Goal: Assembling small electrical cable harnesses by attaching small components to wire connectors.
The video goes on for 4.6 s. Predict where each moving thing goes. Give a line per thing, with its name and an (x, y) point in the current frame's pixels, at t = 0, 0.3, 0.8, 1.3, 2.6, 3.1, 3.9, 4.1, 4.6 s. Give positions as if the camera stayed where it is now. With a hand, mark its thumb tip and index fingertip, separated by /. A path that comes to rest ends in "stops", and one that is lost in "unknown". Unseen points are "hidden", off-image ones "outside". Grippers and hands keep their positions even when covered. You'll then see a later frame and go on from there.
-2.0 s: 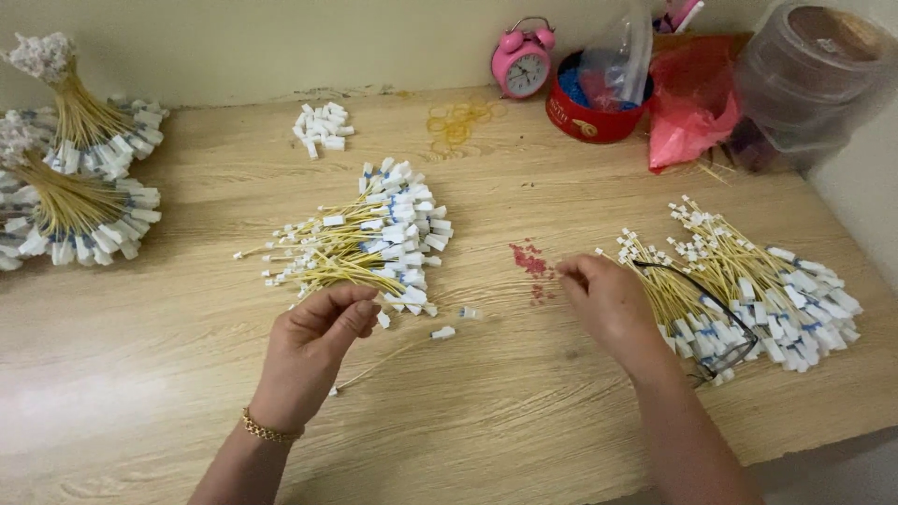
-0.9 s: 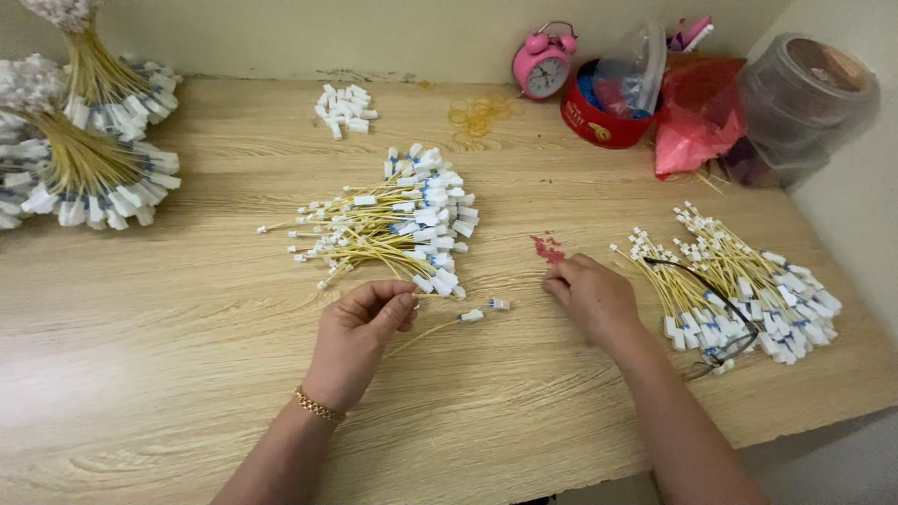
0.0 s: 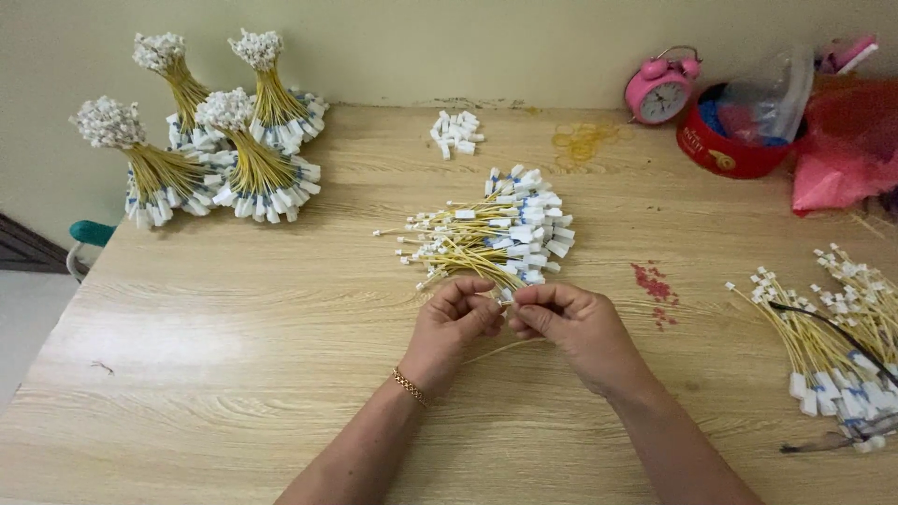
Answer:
yellow wire with white connectors: (525, 309) (523, 307) (531, 310) hidden (518, 345) (518, 345) (518, 345) hidden hidden
left hand: (491, 306)/(491, 288) (492, 306)/(492, 285) (499, 312)/(500, 289) (501, 322)/(499, 288) (437, 240)/(440, 229) (426, 238)/(427, 231) (457, 278)/(464, 271) (471, 288)/(475, 285) (454, 281)/(458, 290)
right hand: (527, 309)/(518, 300) (525, 313)/(521, 300) (515, 316)/(514, 307) (522, 327)/(514, 317) (658, 312)/(671, 311) (669, 304)/(666, 301) (543, 299)/(533, 296) (521, 296)/(515, 292) (519, 297)/(509, 290)

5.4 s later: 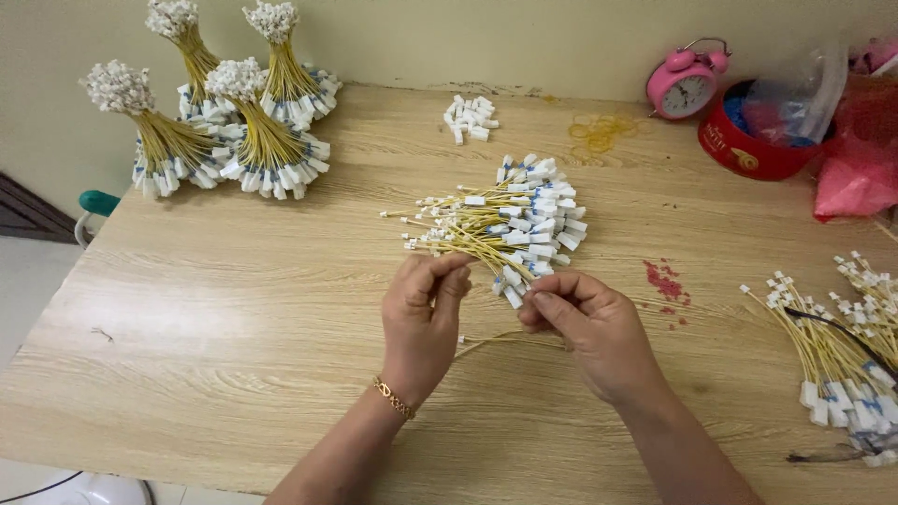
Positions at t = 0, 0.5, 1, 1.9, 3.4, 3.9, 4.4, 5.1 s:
black-framed eyeglasses: (862, 407) (862, 407) (862, 407) (862, 407) (625, 488) hidden hidden hidden
yellow wire with white connectors: (491, 255) (515, 292) (516, 304) (553, 314) (512, 344) stops
left hand: (464, 269)/(466, 260) (479, 293)/(474, 270) (490, 302)/(484, 274) (488, 311)/(482, 273) (502, 435)/(513, 405) (390, 447)/(392, 427) (438, 347)/(441, 335) (425, 239)/(430, 220)
right hand: (548, 295)/(536, 288) (512, 306)/(507, 297) (503, 310)/(505, 297) (526, 315)/(520, 308) outside unknown

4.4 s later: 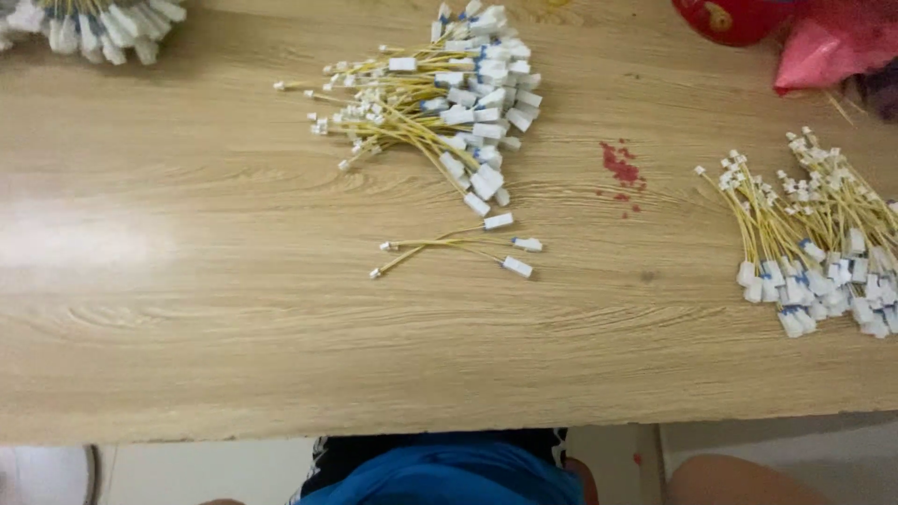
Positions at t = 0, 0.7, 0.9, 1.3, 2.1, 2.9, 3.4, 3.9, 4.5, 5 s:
pile of yellow wires with white connectors: (438, 107) (438, 107) (438, 107) (438, 107) (429, 62) (436, 47) stops
yellow wire with white connectors: hidden hidden hidden hidden hidden (438, 146) (437, 138) (455, 127) (466, 148) (464, 149)
left hand: (366, 276)/(369, 259) (353, 132)/(359, 106) (361, 123)/(359, 98) (370, 115)/(376, 105) (410, 113)/(407, 103) (356, 107)/(360, 96) (379, 140)/(374, 136) (391, 146)/(384, 141) (398, 162)/(394, 152) (406, 160)/(399, 154)
right hand: (802, 354)/(788, 337) (611, 214)/(618, 202) (610, 218)/(621, 210) (599, 200)/(608, 198) (492, 134)/(487, 120) (515, 155)/(507, 145) (498, 166)/(491, 156) (482, 189)/(478, 180) (475, 194)/(473, 184) (475, 196)/(472, 183)

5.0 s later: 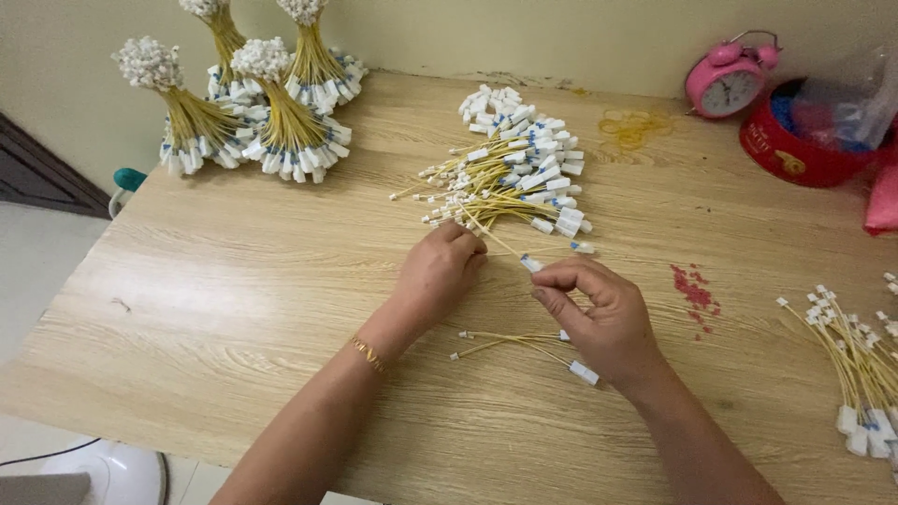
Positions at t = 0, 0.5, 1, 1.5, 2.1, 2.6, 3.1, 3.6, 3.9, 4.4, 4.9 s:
yellow wire with white connectors: (533, 252) (538, 285) (544, 290) (547, 292) (543, 291) (544, 315) (544, 337) stops
yellow wire with white connectors: (498, 240) hidden hidden hidden (531, 320) (541, 323) (537, 336) (529, 337) (532, 335) (526, 315) (533, 233)
left hand: (484, 260)/(478, 254) (519, 280)/(522, 263) (519, 278)/(524, 257) (521, 281)/(526, 258) (521, 280)/(527, 254) (499, 343)/(497, 330) (487, 343)/(480, 334) (474, 346)/(470, 336) (473, 347)/(472, 336) (484, 306)/(484, 300) (495, 251)/(502, 246)
right hand: (540, 293)/(538, 283) (536, 291)/(536, 278) (538, 294)/(532, 285) (533, 293)/(536, 286) (538, 287)/(534, 281) (569, 296)/(569, 289) (723, 347)/(729, 340) (699, 333)/(715, 330) (703, 330)/(732, 332) (695, 315)/(702, 319) (572, 245)/(556, 245)

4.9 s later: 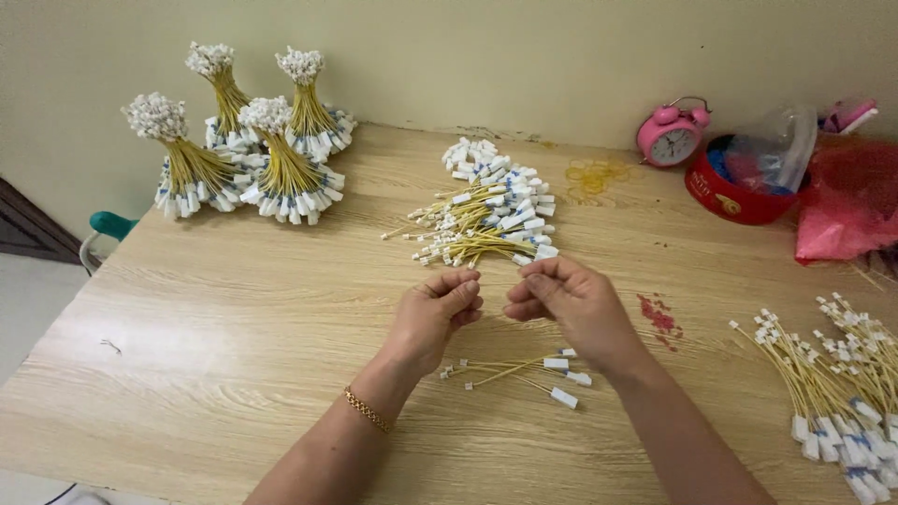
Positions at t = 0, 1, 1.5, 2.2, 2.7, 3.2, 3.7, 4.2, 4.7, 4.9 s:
yellow wire with white connectors: (505, 267) (500, 304) (500, 313) (500, 320) (487, 334) (509, 359) stops
left hand: (472, 284)/(478, 279) (477, 297)/(478, 276) (484, 303)/(484, 279) (489, 310)/(489, 278) (479, 326)/(486, 296) (429, 256)/(426, 254) (452, 260)/(453, 253) (455, 269)/(459, 268) (460, 275)/(463, 272) (463, 275)/(466, 273)
right hand: (538, 275)/(525, 276) (501, 304)/(502, 292) (500, 313)/(501, 303) (509, 319)/(500, 311) (495, 332)/(488, 326) (701, 318)/(702, 308) (678, 346)/(677, 337) (653, 349)/(655, 346) (661, 309)/(653, 299) (647, 293)/(640, 285)

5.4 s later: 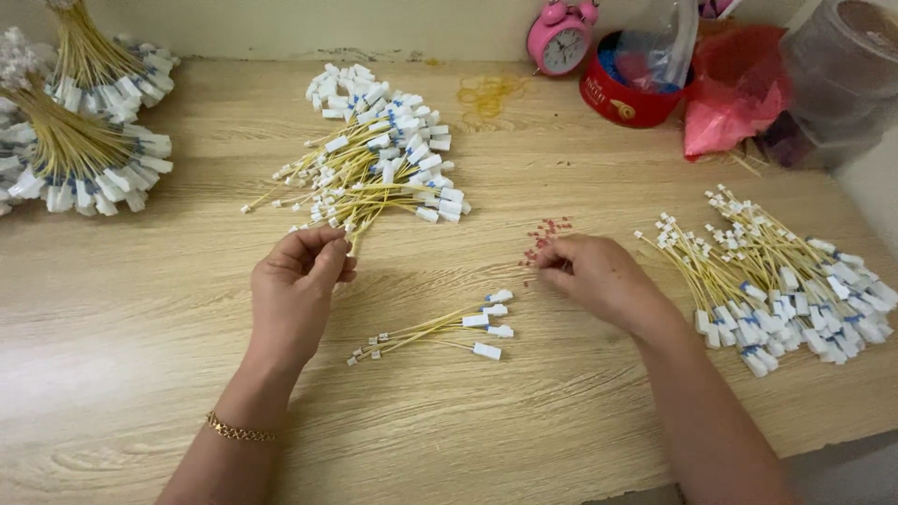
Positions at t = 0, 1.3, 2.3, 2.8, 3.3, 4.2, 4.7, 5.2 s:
yellow wire with white connectors: (377, 212) (336, 201) (364, 230) (367, 235) (366, 235) (430, 308) (435, 325) (435, 325)
left hand: (340, 242)/(345, 239) (261, 217)/(260, 205) (340, 252)/(325, 219) (346, 265)/(335, 231) (342, 275)/(334, 236) (330, 210)/(335, 197) (350, 206)/(352, 202) (357, 168)/(356, 162)
right hand: (543, 273)/(541, 266) (382, 234)/(375, 231) (370, 261)/(366, 241) (368, 273)/(360, 257) (369, 286)/(363, 274) (371, 334)/(357, 321) (545, 276)/(540, 266) (515, 268)/(523, 267)

